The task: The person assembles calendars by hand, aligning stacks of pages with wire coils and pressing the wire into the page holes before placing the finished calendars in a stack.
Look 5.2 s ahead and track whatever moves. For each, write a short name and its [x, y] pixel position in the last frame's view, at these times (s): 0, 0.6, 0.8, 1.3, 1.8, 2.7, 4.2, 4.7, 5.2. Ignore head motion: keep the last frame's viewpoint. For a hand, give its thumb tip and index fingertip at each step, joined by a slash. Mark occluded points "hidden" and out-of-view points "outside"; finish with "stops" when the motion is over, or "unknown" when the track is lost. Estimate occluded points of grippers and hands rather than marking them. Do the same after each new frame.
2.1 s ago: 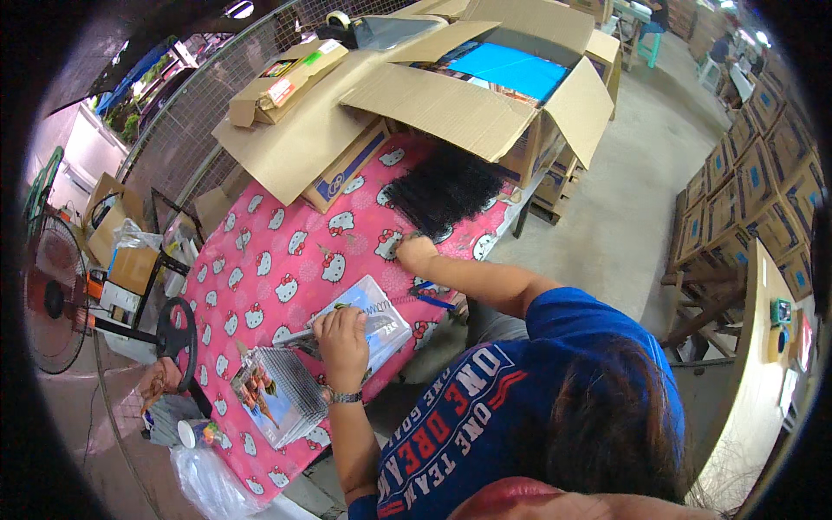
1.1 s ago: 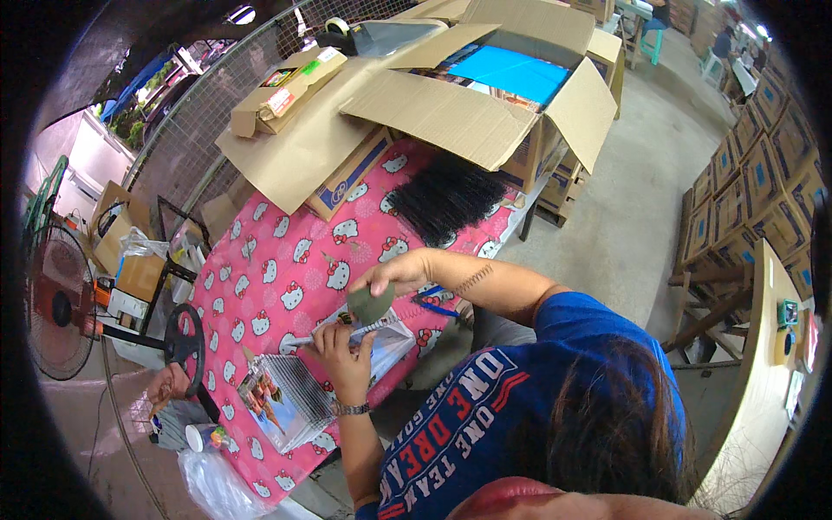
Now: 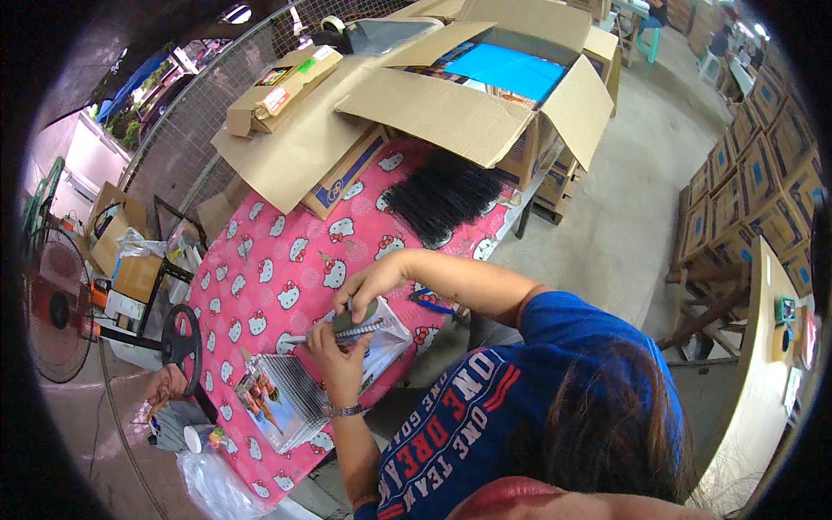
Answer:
dark green rubber pad: [351, 318] [340, 315] [334, 315] [319, 334] [320, 330] [355, 283] stops
calendar with cathedral cover: [364, 343] [361, 345] [359, 345] [357, 350] [363, 340] [342, 322] [342, 319] [344, 321] [345, 327]
black wire coil: [397, 316] [380, 324] [378, 323] [353, 337] [364, 322] [350, 291] [348, 268] [349, 267] [344, 288]
left hand: [365, 339]/[333, 327] [350, 340]/[325, 336] [348, 341]/[322, 337] [322, 353]/[302, 349] [327, 345]/[311, 340] [321, 344]/[310, 342] stops
right hand: [358, 321]/[344, 323] [343, 326]/[332, 330] [336, 326]/[330, 330] [324, 334]/[312, 340] [329, 326]/[321, 328] [327, 325]/[319, 311] [325, 331]/[303, 327] [322, 331]/[314, 327] [332, 343]/[323, 330]

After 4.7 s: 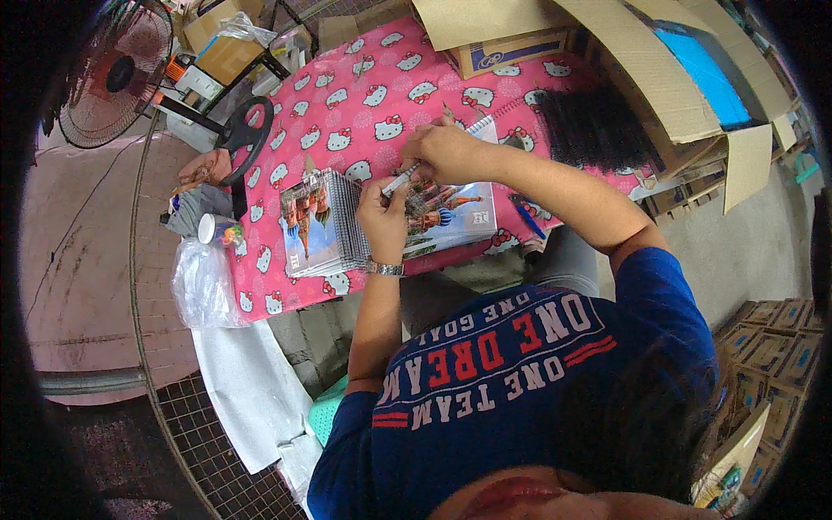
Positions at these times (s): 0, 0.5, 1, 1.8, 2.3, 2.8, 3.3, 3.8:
blue-handled pliers: [526, 216] [526, 216] [507, 210] [467, 200] [427, 205] [526, 198] [533, 207] [533, 207]
calendar with cathedral cover: [442, 179] [442, 185] [453, 172] [444, 162] [445, 163] [293, 211] [308, 225] [310, 225]
calendar with cathedral cover: hidden hidden hidden [438, 236] [438, 236] [438, 236] [438, 236] [453, 196]
black wire coil: [468, 134] [452, 150] [460, 147] [431, 143] [435, 144] [260, 222] hidden hidden
left hand: [402, 184]/[393, 181] [408, 188]/[393, 176] [401, 183]/[386, 174] [402, 180]/[396, 175] [397, 193]/[397, 174] [274, 253]/[271, 248] [288, 262]/[279, 262] [443, 169]/[443, 157]
right hand: [419, 175]/[412, 167] [426, 192]/[421, 175] [415, 188]/[405, 170] [477, 220]/[476, 182] [430, 224]/[420, 195] [523, 207]/[524, 186] [586, 129]/[597, 119] [598, 100]/[598, 92]

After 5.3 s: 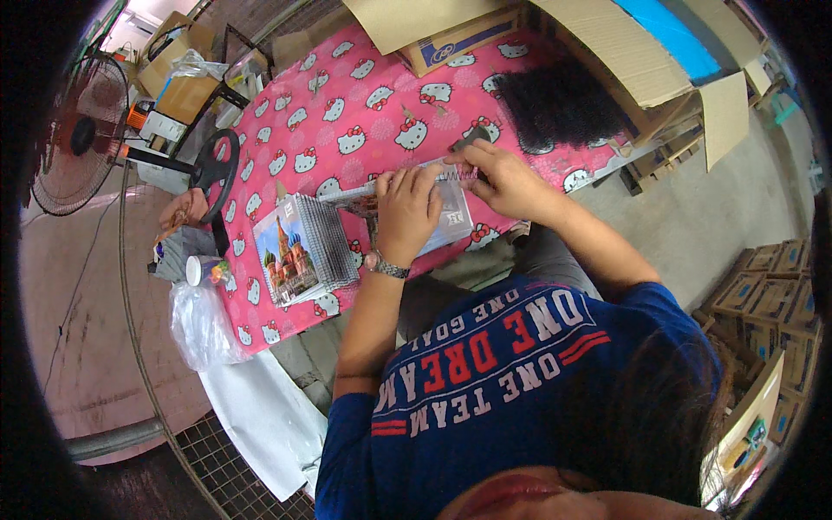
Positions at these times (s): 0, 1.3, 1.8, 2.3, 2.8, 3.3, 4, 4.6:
dark green rubber pad: [473, 138] [438, 187] [433, 180] [429, 168] [407, 182] [391, 176] [478, 142] [463, 148]
blue-handled pliers: [506, 198] [506, 198] [506, 198] [506, 198] [506, 198] [506, 198] [506, 198] [407, 220]
calendar with cathedral cover: [410, 201] [455, 214] [450, 220] [449, 221] [452, 219] [430, 209] [409, 191] [409, 174]
black wire coil: [459, 174] [470, 209] [461, 200] [468, 201] [441, 198] [429, 191] [403, 158] [396, 156]
left hand: [438, 189]/[436, 170] [436, 209]/[417, 192] [423, 206]/[405, 187] [415, 206]/[394, 188] [407, 202]/[384, 183] [386, 195]/[371, 182] [366, 193]/[361, 183] [377, 201]/[369, 190]
right hand: [467, 183]/[454, 163] [451, 191]/[427, 184] [438, 178]/[429, 179] [431, 181]/[411, 178] [424, 185]/[405, 176] [404, 177]/[388, 181] [470, 160]/[472, 133] [430, 231]/[412, 192]

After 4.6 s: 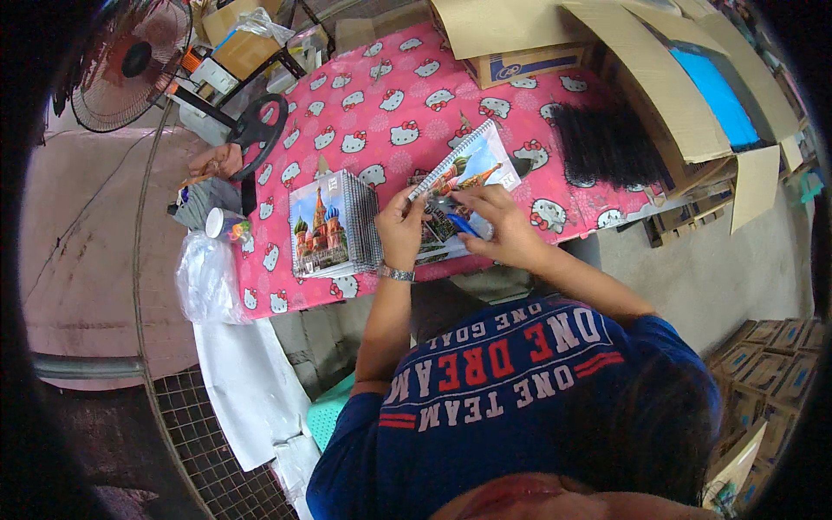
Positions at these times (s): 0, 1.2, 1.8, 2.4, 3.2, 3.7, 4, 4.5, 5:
dark green rubber pad: [521, 166] [521, 166] [521, 166] [521, 166] [521, 166] [521, 166] [502, 165] [501, 162] [501, 197]
blue-handled pliers: [456, 218] [577, 208] stops
calendar with cathedral cover: [468, 175] [322, 228] [323, 219] stops
calendar with cathedral cover: [439, 243] [439, 243] [439, 243] [468, 212] [462, 210] [461, 211] [465, 213] [468, 215] [471, 218]
black wire coil: hidden hidden [596, 112] [525, 140] [507, 197] [506, 209] [525, 222] stops
left hand: [423, 196]/[418, 185] [321, 209]/[304, 187] [434, 175]/[432, 161] [457, 175]/[456, 162] [481, 206]/[477, 191] [486, 211]/[485, 196] [486, 216]/[481, 201] [473, 219]/[458, 198] [476, 223]/[459, 199]
right hand: [470, 235]/[463, 195] [595, 143]/[608, 134] [599, 116]/[593, 108] [541, 167]/[527, 146] [507, 202]/[498, 193] [497, 204]/[500, 184] [504, 188]/[507, 172] [508, 164]/[480, 153] [512, 211]/[479, 203]

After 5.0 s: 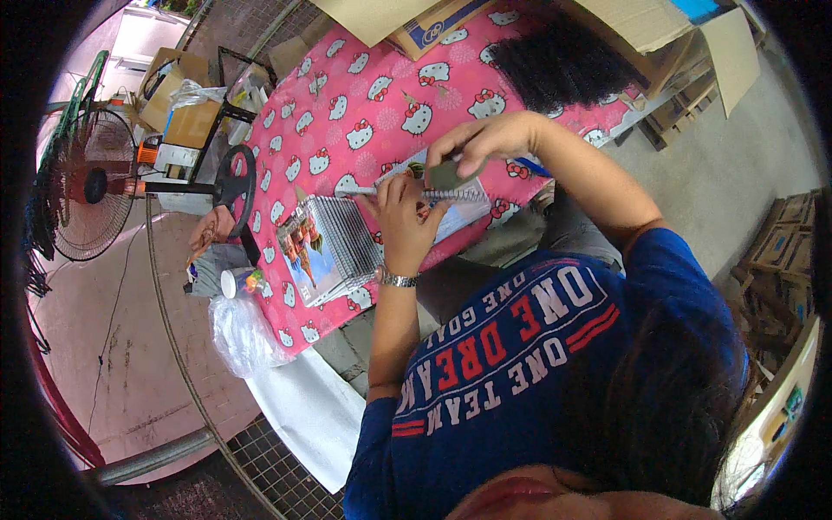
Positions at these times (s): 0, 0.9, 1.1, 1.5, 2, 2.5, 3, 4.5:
dark green rubber pad: [446, 174] [419, 171] [419, 165] [428, 157] [407, 166] [403, 170] [486, 123] [486, 123]
blue-handled pliers: [530, 166] hidden hidden hidden hidden hidden [540, 152] [524, 166]
calendar with cathedral cover: [424, 207] [426, 207] [428, 208] [435, 205] [437, 201] [438, 201] [416, 159] [269, 236]
black wire coil: [481, 196] [473, 189] [474, 186] [479, 184] [456, 178] [440, 181] [389, 142] [228, 226]
left hand: [447, 202]/[421, 185] [427, 200]/[394, 181] [430, 201]/[396, 183] [433, 197]/[401, 184] [398, 199]/[381, 188] [400, 192]/[384, 182] [372, 196]/[369, 193] [216, 274]/[210, 273]
right hand: [465, 182]/[433, 186] [427, 176]/[401, 178] [419, 176]/[397, 181] [428, 167]/[405, 171] [412, 168]/[386, 174] [404, 177]/[392, 178] [525, 179]/[519, 151] [523, 174]/[516, 154]

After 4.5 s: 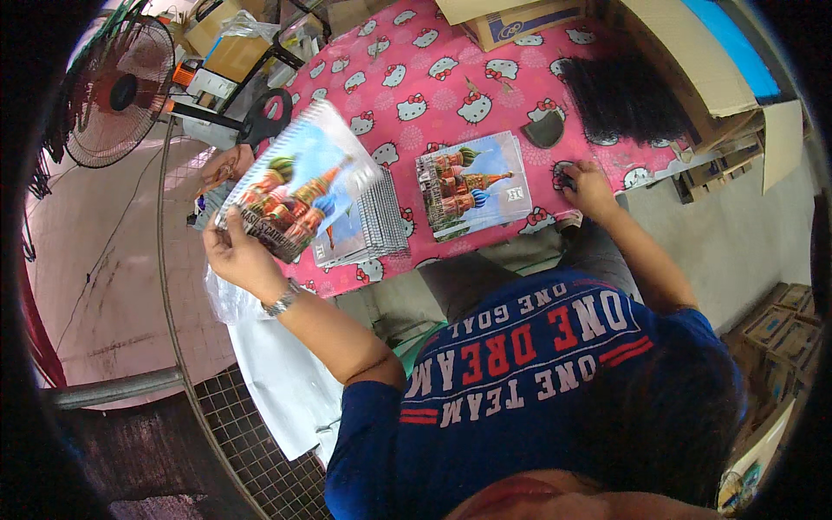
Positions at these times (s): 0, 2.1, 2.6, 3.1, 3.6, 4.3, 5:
calendar with cathedral cover: [299, 182] [331, 214] stops
black wire coil: hidden hidden hidden [598, 74] [591, 80] [557, 110] [518, 169]
right hand: [564, 188]/[563, 167] [587, 95]/[593, 85] [604, 83]/[607, 72] [598, 74]/[599, 67] [595, 89]/[588, 72] [566, 112]/[560, 114] [530, 170]/[516, 157]

